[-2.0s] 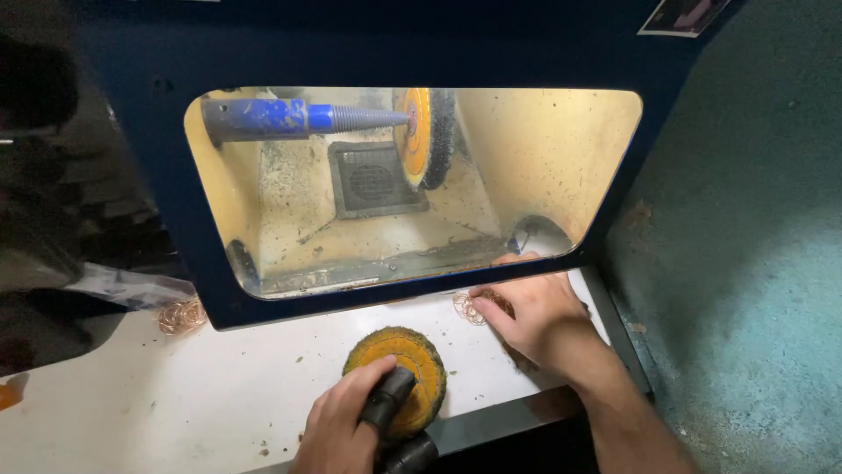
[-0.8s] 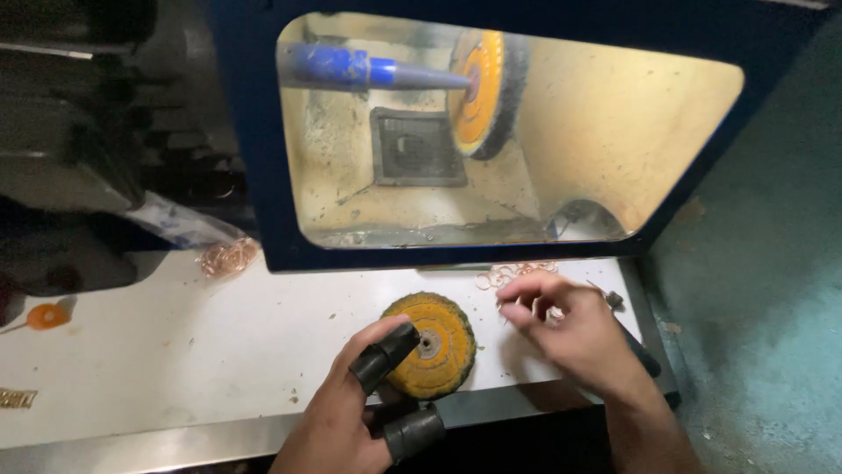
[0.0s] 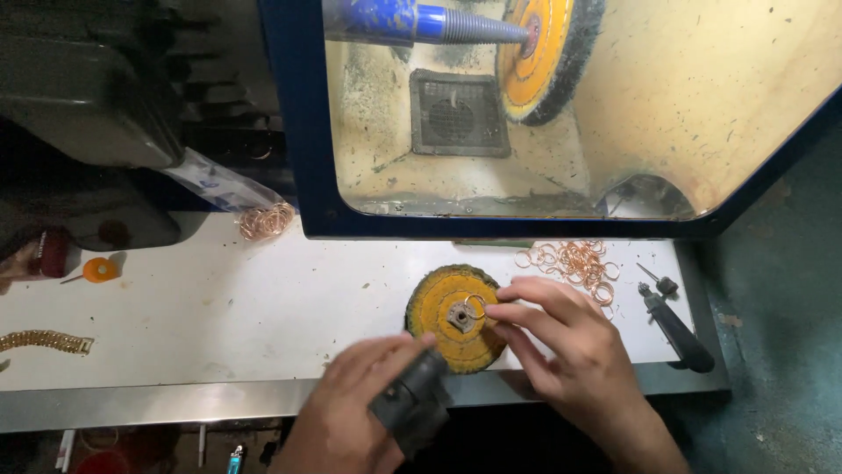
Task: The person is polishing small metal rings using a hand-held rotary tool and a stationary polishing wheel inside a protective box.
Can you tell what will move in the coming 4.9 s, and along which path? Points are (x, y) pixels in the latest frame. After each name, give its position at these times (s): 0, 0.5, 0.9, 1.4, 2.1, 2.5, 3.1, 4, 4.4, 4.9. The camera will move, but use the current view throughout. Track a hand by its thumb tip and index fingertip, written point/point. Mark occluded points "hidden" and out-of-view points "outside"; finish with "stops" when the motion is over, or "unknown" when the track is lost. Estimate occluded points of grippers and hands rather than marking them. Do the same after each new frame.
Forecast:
small bunch of copper rings: (475, 307) (456, 302) (460, 300) (476, 323) (473, 333) (473, 337) (475, 339) (470, 327) stops
left hand: (415, 411)/(424, 344) (424, 440)/(431, 379) (458, 402)/(478, 369) (444, 362)/(418, 285) (469, 358)/(468, 282) (469, 347)/(475, 320) (464, 345)/(468, 337) (475, 335)/(463, 304) (479, 339)/(470, 307) (478, 342)/(478, 300)
right hand: (500, 326)/(493, 311) (475, 325)/(473, 290) (471, 304)/(465, 301) (481, 333)/(476, 321) (512, 337)/(474, 333) (524, 328)/(474, 337) (518, 332)/(478, 338) (514, 329)/(474, 326) (501, 365)/(474, 326) (515, 357)/(476, 328)

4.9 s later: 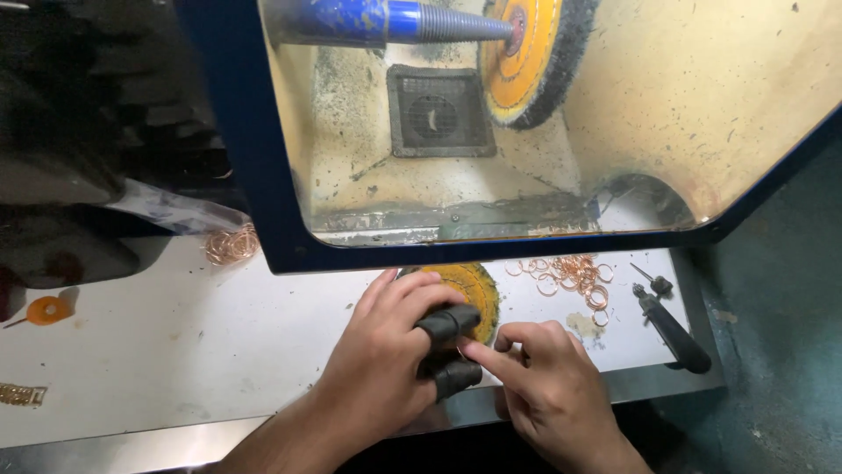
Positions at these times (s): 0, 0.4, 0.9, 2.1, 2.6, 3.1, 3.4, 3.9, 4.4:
left hand: (470, 364)/(468, 319) (460, 359)/(458, 331) (437, 353)/(451, 314) (433, 377)/(464, 309) (470, 361)/(459, 328) (470, 371)/(458, 327) (450, 366)/(455, 324) (431, 364)/(443, 295) (454, 360)/(449, 311)
right hand: (510, 372)/(468, 345) (497, 376)/(469, 348) (498, 375)/(465, 351) (499, 378)/(466, 346) (508, 376)/(467, 348) (561, 318)/(559, 292) (465, 359)/(477, 344) (463, 336)/(462, 336) (451, 345)/(501, 343)

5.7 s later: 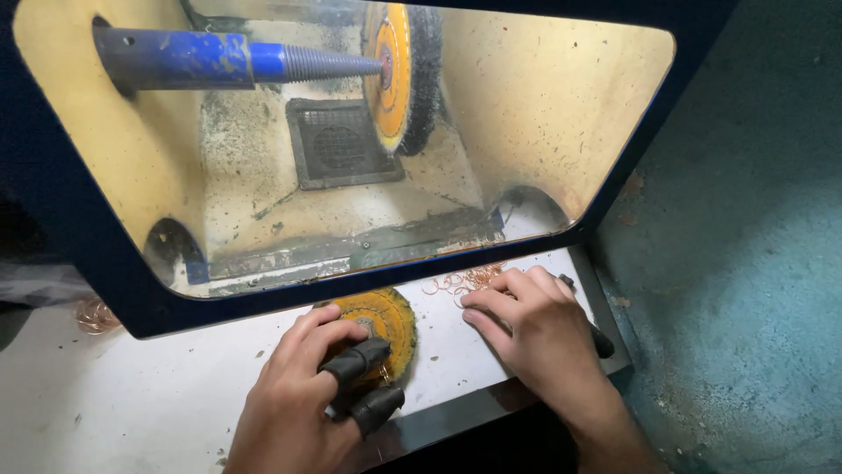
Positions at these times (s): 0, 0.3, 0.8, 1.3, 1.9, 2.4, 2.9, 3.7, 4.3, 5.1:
single copper ring: (462, 299) (455, 316) (400, 333) (395, 368) (393, 368) (395, 372) (395, 370) (390, 372) (391, 371) hidden
left hand: (390, 395)/(369, 355) (388, 396)/(369, 359) (377, 393)/(357, 383) (370, 394)/(361, 360) (372, 393)/(366, 365) (373, 397)/(365, 363) (364, 407)/(364, 378) (368, 394)/(364, 366) (380, 393)/(370, 369) (402, 397)/(381, 356)
right hand: (465, 316)/(467, 305) (460, 330)/(464, 332) (408, 339)/(412, 343) (400, 378)/(404, 373) (400, 384)/(398, 372) (397, 381)/(403, 375) (397, 383)/(393, 372) (382, 384)/(386, 385) (390, 380)/(389, 382) unknown

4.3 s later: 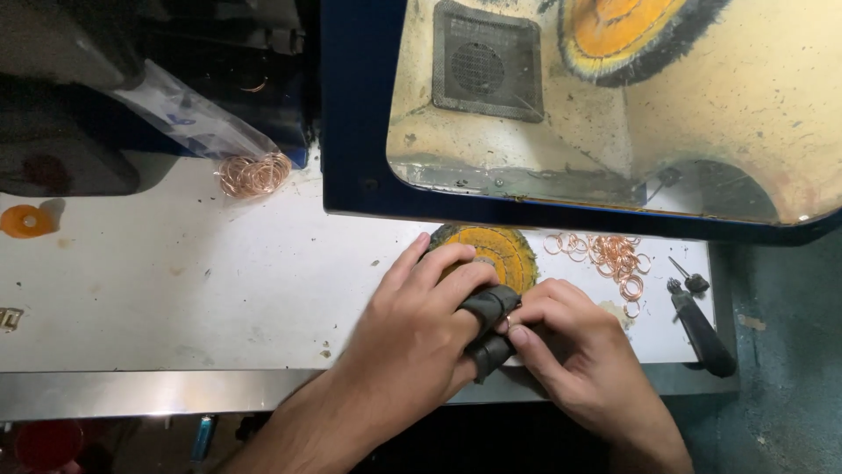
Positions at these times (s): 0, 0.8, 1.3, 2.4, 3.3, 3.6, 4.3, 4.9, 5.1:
small bunch of copper rings: (505, 323) (511, 323) (512, 326) (506, 328) (547, 264) (547, 267) (512, 326) stops
hand-held rotary tool: hidden hidden (469, 446) (606, 327) (589, 287) (590, 287) (573, 284) (591, 288) (615, 312)
left hand: (499, 340)/(492, 312) (516, 351)/(502, 302) (523, 355)/(511, 294) (511, 358)/(502, 292) (548, 291)/(547, 236) (542, 285)/(547, 234) (529, 337)/(509, 315) (515, 344)/(506, 316) (523, 344)/(504, 313)

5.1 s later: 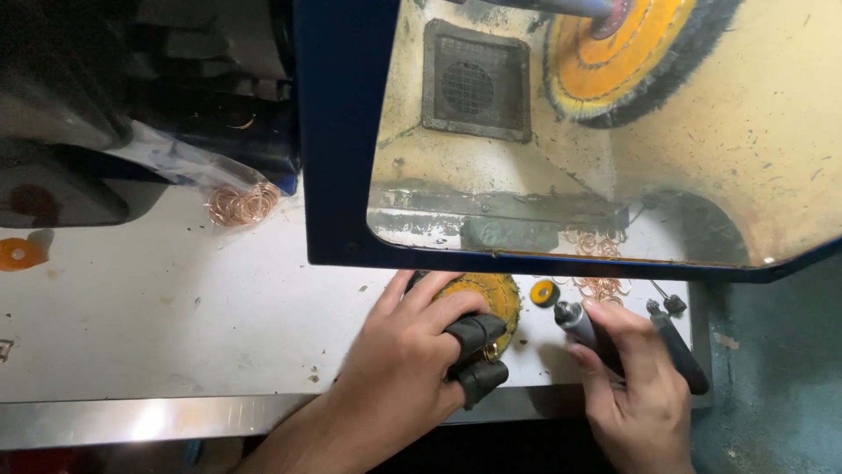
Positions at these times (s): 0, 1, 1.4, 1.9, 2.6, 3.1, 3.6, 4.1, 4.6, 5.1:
hand-held rotary tool: (589, 334) (548, 356) stops
left hand: (500, 368)/(483, 337) (471, 366)/(478, 346) (454, 365)/(475, 347) (464, 365)/(484, 341) (457, 372)/(486, 337) (474, 357)/(483, 343) (456, 375)/(477, 347) (461, 371)/(478, 341) (456, 369)/(487, 343) (466, 367)/(493, 337)
right hand: (575, 347)/(590, 310) (522, 365)/(540, 334) stops

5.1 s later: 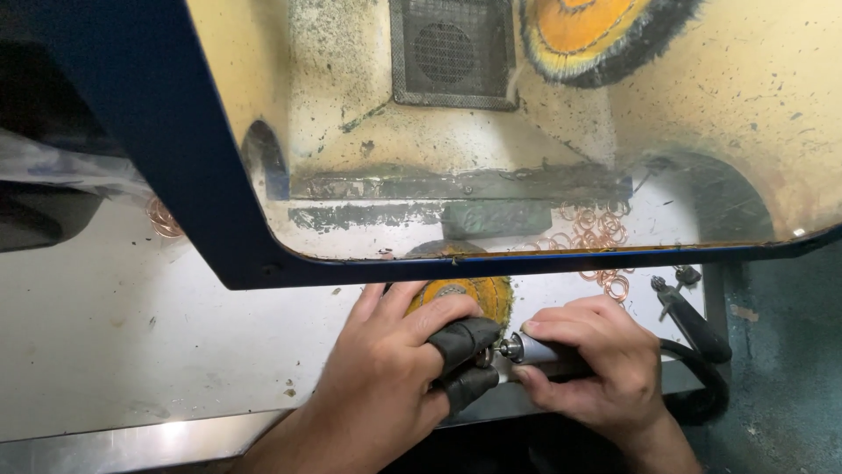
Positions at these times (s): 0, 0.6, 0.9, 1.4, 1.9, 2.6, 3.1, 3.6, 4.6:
left hand: (453, 372)/(480, 338) (450, 372)/(474, 343) (449, 372)/(471, 345) (458, 370)/(479, 340) (445, 376)/(472, 338) (441, 379)/(467, 341) (442, 378)/(470, 340) (454, 377)/(475, 339) (460, 375)/(470, 351)

